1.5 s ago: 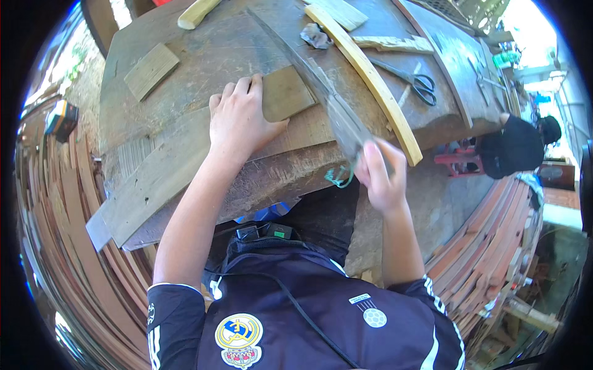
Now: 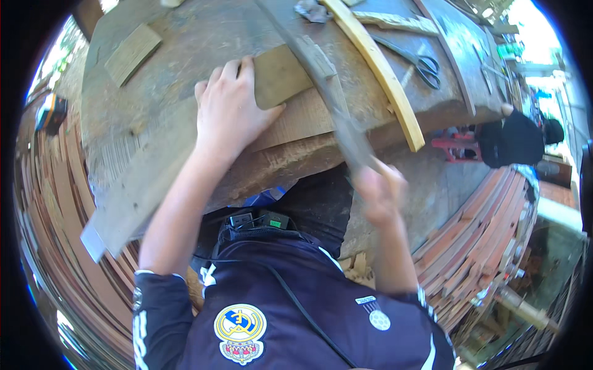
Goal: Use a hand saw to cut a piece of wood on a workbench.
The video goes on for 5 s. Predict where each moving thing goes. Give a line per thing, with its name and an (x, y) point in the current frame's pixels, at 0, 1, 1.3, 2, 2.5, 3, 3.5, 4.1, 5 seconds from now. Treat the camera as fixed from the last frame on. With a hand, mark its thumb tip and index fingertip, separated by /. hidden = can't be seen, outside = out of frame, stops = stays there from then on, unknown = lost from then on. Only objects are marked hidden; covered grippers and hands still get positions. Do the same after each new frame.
hand saw with wooden handle: (326, 97) (354, 126) (310, 71) (314, 95) (317, 93) (330, 111) (328, 82) (361, 146) (336, 101)
thick wooden plank with saw cut: (181, 139) (168, 144) (172, 144) (181, 141) (184, 129) (178, 115) (181, 134) (175, 128) (180, 138)
left hand: (270, 103)/(241, 56) (263, 99)/(233, 55) (263, 100)/(232, 59) (270, 108)/(246, 59) (261, 106)/(236, 57) (279, 88)/(242, 41) (288, 97)/(251, 49) (280, 89)/(235, 42) (298, 108)/(264, 66)
right hand: (373, 173)/(371, 166) (419, 211)/(401, 218) (363, 124)/(359, 146) (346, 158)/(345, 168) (351, 153)/(355, 152) (372, 181)/(367, 182) (358, 129)/(351, 148) (416, 228)/(400, 238) (363, 159)/(353, 175)

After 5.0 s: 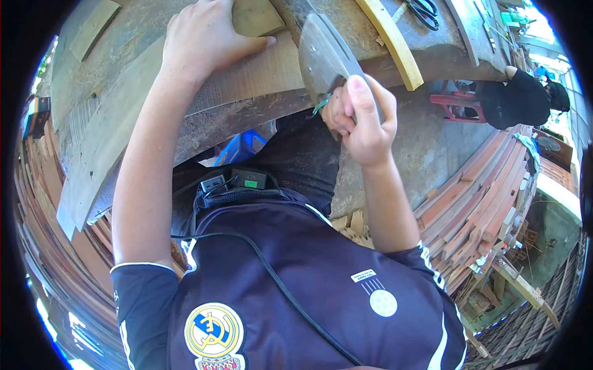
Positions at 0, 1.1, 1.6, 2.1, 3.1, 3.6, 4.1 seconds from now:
hand saw with wooden handle: (308, 20) (349, 85) outside (356, 73) (338, 54) (333, 58) (322, 69)
thick wooden plank with saw cut: (134, 92) (133, 82) (143, 70) (139, 70) stops
left hand: (267, 40)/(226, 2) (256, 27)/outside (265, 24)/outside (254, 15)/outside (254, 18)/outside (256, 18)/outside (243, 18)/outside
right hand: (347, 87)/(337, 110) (406, 190)/(390, 190) (353, 73)/(342, 87) (417, 166)/(397, 176) (413, 136)/(401, 156) (407, 152)/(397, 164) (399, 160)/(392, 173)

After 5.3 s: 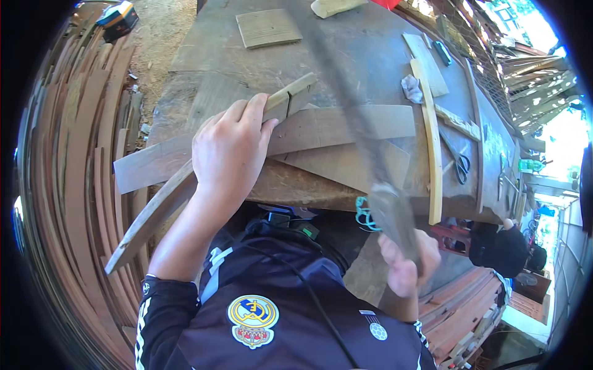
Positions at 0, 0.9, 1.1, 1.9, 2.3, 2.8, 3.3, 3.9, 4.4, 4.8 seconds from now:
hand saw with wooden handle: (361, 129) (338, 122) (336, 119) (317, 104) (386, 110) (354, 141) (340, 145) (340, 141) (396, 204) (431, 162)
thick wooden plank with saw cut: (188, 176) (201, 172) (205, 178) (186, 152) (187, 149) (185, 140) (200, 149) (207, 162) (213, 122) (208, 120)
long thin wooden slat: (281, 133) (281, 133) (281, 133) (281, 133) (281, 133) (281, 133) (281, 133) (281, 133) (339, 142) (338, 149)
left hand: (269, 123)/(259, 94) (269, 132)/(270, 97) (265, 137)/(270, 103) (264, 141)/(254, 87) (250, 148)/(253, 106) (247, 130)/(250, 98) (248, 143)/(254, 96) (274, 152)/(276, 97) (257, 155)/(299, 105) (243, 161)/(288, 113)
right hand: (403, 270)/(396, 259) (409, 207)/(398, 229) (410, 208)/(400, 229) (371, 179)/(361, 196) (433, 216)/(413, 227) (391, 225)/(381, 236) (363, 224)/(355, 231) (356, 222)/(347, 228) (380, 252)/(375, 250) (398, 193)/(402, 193)

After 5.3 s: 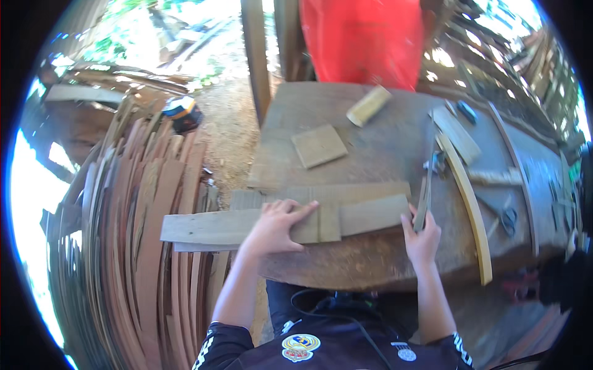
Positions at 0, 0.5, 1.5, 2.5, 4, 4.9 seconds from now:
hand saw with wooden handle: (427, 171) (399, 161) (403, 164) (404, 158) (398, 200) (393, 223)
thick wooden plank with saw cut: (246, 227) (283, 212) (286, 206) (287, 199) (294, 182) (284, 184)
long thin wooden slat: (347, 219) (261, 236) (178, 229) (178, 206) stops
wide thin wooden board: (320, 192) (288, 187) (299, 181) (323, 217) (305, 196) (305, 196)
left hand: (295, 247)/(313, 202) (359, 225)/(370, 180) (259, 237)/(262, 193) (343, 219)/(332, 173) (388, 208)/(371, 162) (385, 204)/(364, 161)
right hand: (401, 218)/(411, 209) (385, 211)/(396, 200) (377, 211)/(397, 206) (377, 200)/(400, 201) (400, 249)/(396, 259) (398, 270)/(395, 280)

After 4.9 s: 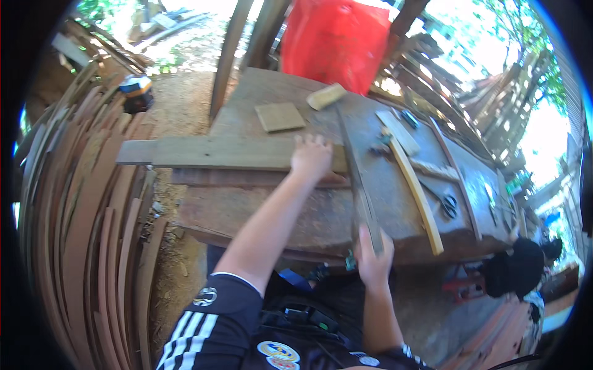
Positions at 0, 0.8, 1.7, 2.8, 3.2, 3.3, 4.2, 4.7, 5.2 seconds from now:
hand saw with wooden handle: (358, 185) (360, 179) (366, 207) (360, 186) (367, 192) (370, 193) (375, 201) (368, 189) (375, 185)
thick wooden plank with saw cut: (248, 153) (251, 153) (260, 153) (255, 152) (270, 152) (270, 153) (263, 149) (270, 152) (273, 152)
left hand: (342, 182)/(326, 143) (343, 182)/(330, 146) (343, 178)/(332, 144) (343, 177)/(330, 144) (350, 185)/(334, 143) (350, 187)/(336, 144) (344, 175)/(326, 137) (350, 184)/(336, 143) (357, 189)/(343, 146)
right hand: (364, 231)/(360, 245) (362, 225)/(360, 232) (364, 254)/(360, 264) (363, 244)/(360, 248) (366, 244)/(364, 248) (369, 238)/(366, 243) (381, 255)/(379, 264) (369, 236)/(366, 241) (374, 226)/(371, 236)

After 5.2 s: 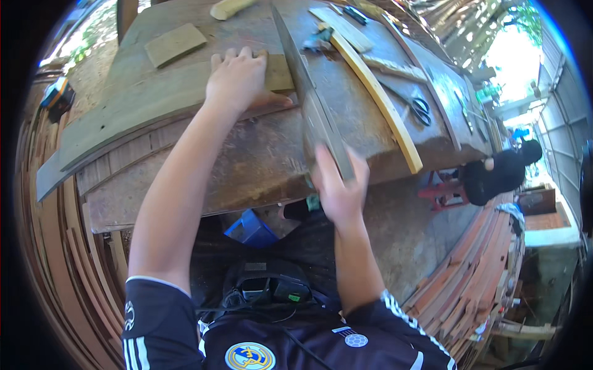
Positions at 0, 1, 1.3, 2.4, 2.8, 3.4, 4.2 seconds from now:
hand saw with wooden handle: (308, 92) (328, 132) (322, 133) (326, 125) (308, 132) (309, 136) (303, 139)
left hand: (288, 102)/(260, 53) (291, 97)/(264, 48) (281, 92)/(256, 45) (272, 85)/(243, 41) stops
right hand: (319, 150)/(318, 164) (344, 207)/(340, 220) (345, 212)/(342, 220) (375, 188)/(371, 215) (333, 211)/(332, 225) (330, 209)/(332, 221) (309, 230)/(318, 218)

